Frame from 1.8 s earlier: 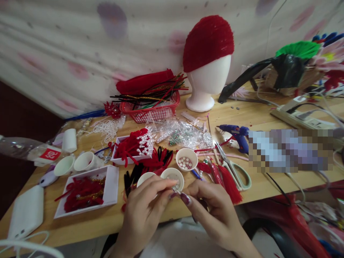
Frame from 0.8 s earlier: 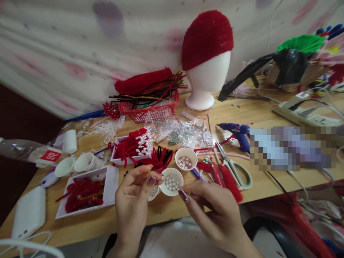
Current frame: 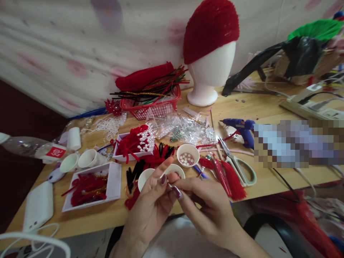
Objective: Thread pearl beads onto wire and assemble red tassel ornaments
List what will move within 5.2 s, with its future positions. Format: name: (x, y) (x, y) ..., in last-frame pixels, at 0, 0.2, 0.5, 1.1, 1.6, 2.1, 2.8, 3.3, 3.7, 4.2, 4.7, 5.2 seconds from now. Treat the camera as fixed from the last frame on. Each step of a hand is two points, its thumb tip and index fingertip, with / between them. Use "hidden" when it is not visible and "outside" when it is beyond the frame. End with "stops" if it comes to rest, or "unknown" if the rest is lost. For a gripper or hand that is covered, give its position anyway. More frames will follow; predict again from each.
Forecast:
thin white wire with pearl beads: (170, 186) (171, 185) (173, 186) (175, 185) (174, 185) (174, 185) (175, 181) (196, 185) (176, 195) (172, 188) (193, 189) (198, 193)
paper cup of large white pearls: (175, 171) (175, 171) (175, 171) (175, 171) (175, 171) (175, 171) (175, 171) (175, 171) (171, 179) (170, 172) stops
left hand: (170, 179)/(168, 162) (169, 178)/(171, 161) (170, 180)/(170, 164) (174, 181)/(167, 159) (169, 179)/(156, 154) (168, 176)/(164, 167) (172, 176)/(172, 180) (142, 187)/(141, 181) (149, 197)/(156, 192) (144, 199)/(154, 191) (118, 206)/(121, 202) (194, 202)/(189, 223)
right hand: (177, 193)/(170, 192) (179, 194)/(171, 194) (179, 194)/(171, 195) (180, 194)/(173, 195) (181, 190)/(173, 191) (180, 188)/(170, 188) (179, 186)/(173, 192) (198, 178)/(194, 181) (179, 194)/(173, 200) (174, 188)/(169, 194) (206, 179)/(207, 179) (199, 201)/(202, 205)

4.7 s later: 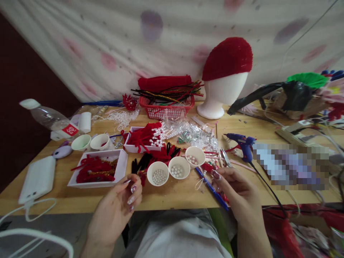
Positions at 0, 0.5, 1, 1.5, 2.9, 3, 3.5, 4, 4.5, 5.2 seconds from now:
thin white wire with pearl beads: (201, 182) (204, 187) (200, 187) (198, 189) (192, 181) stops
blue hot glue gun: (243, 143) (243, 143) (244, 143) (274, 144) (219, 223) (217, 220) (218, 217) (217, 219) (223, 220) (222, 218)
left hand: (133, 184)/(135, 182) (199, 195)/(192, 213) (190, 198)/(191, 207) (194, 202)/(195, 211) (191, 201)/(191, 208) stops
right hand: (215, 174)/(214, 176) (205, 194)/(206, 199) (236, 146)/(243, 146) (257, 145)/(256, 146) (231, 221)/(227, 229) (230, 220)/(225, 227) (235, 224)/(225, 224) (228, 221)/(223, 225) (236, 222)/(226, 222) (235, 220)/(227, 224)

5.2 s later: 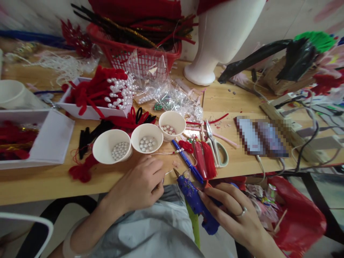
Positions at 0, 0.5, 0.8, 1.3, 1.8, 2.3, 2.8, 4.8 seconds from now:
thin white wire with pearl beads: (166, 153) (165, 154) (165, 154) (165, 153) (169, 153) (168, 154) (172, 155) (172, 163)
blue hot glue gun: (195, 199) (196, 197) (191, 198) (191, 201) (268, 141) (235, 108) (234, 111) (234, 111)
left hand: (160, 176)/(160, 186) (160, 175)/(159, 185) (159, 176)/(159, 186) (159, 175)/(159, 186) (162, 175)/(161, 185) (163, 174)/(168, 183) (168, 165)/(177, 169) (155, 179)/(166, 179)
right hand: (209, 195)/(199, 199) (210, 196)/(200, 198) (208, 197)/(197, 198) (208, 202)/(196, 201) (249, 146)/(258, 149) (225, 109)/(227, 115) (223, 168)/(217, 167) unknown

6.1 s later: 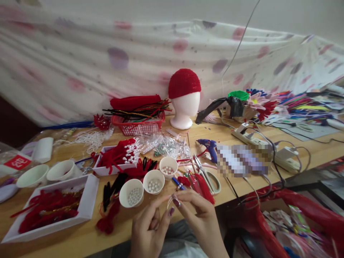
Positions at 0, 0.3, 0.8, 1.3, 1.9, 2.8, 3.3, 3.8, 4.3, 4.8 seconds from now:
thin white wire with pearl beads: (171, 200) (174, 194) (173, 194) (172, 193) (170, 193) (163, 198) (145, 190) (146, 188) (148, 190) (148, 191)
left hand: (168, 207)/(170, 198) (168, 200)/(168, 205) (161, 204)/(165, 210) unknown
right hand: (176, 199)/(174, 202) (172, 204)/(169, 209) (170, 205)/(166, 210) (171, 203)/(166, 207) (169, 205)/(164, 208) (164, 198)/(161, 202) (150, 195)/(144, 196) (151, 193)/(145, 193) (152, 194)/(145, 193) (153, 193)/(147, 196)

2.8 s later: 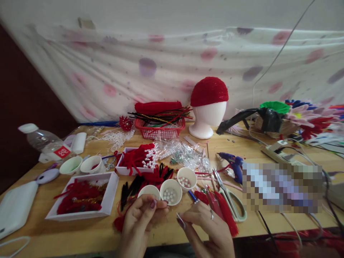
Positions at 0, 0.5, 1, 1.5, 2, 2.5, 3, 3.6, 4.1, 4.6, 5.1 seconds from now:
thin white wire with pearl beads: (182, 217) (165, 204) (165, 202) (166, 204) (167, 206) (167, 206) (169, 207) (170, 207) (170, 205) (167, 207) (166, 208)
left hand: (160, 200)/(155, 198) (161, 198)/(161, 195) (163, 194)/(165, 194) (163, 196)/(164, 195) (164, 198)/(165, 196) (164, 199)/(166, 198) (166, 199)/(169, 199) (167, 201)/(168, 200) (167, 201)/(168, 202) (163, 201)/(162, 202) (165, 203)/(164, 205)
right hand: (183, 217)/(181, 222) (169, 211)/(165, 212) (170, 208)/(165, 208) (171, 210)/(165, 208) (172, 210)/(167, 212) (172, 211)/(168, 211) (173, 213)/(169, 215) (174, 213)/(170, 216) (173, 211)/(169, 212) (170, 214)/(164, 210) (173, 212)/(164, 211)

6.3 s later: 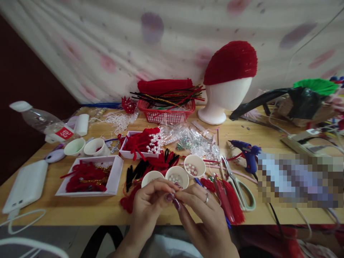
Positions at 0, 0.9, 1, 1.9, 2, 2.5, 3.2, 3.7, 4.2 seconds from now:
left hand: (173, 193)/(172, 195) (169, 194)/(171, 199) (169, 193)/(171, 198) (170, 197)/(170, 199) (170, 197)/(170, 199) (172, 197)/(171, 199) (173, 197)/(173, 198) (172, 201)/(169, 202) (172, 198)/(169, 199)
right hand: (181, 199)/(172, 199) (180, 199)/(171, 200) (180, 199)/(171, 201) (180, 202)/(175, 203) (180, 202)/(176, 205) stops

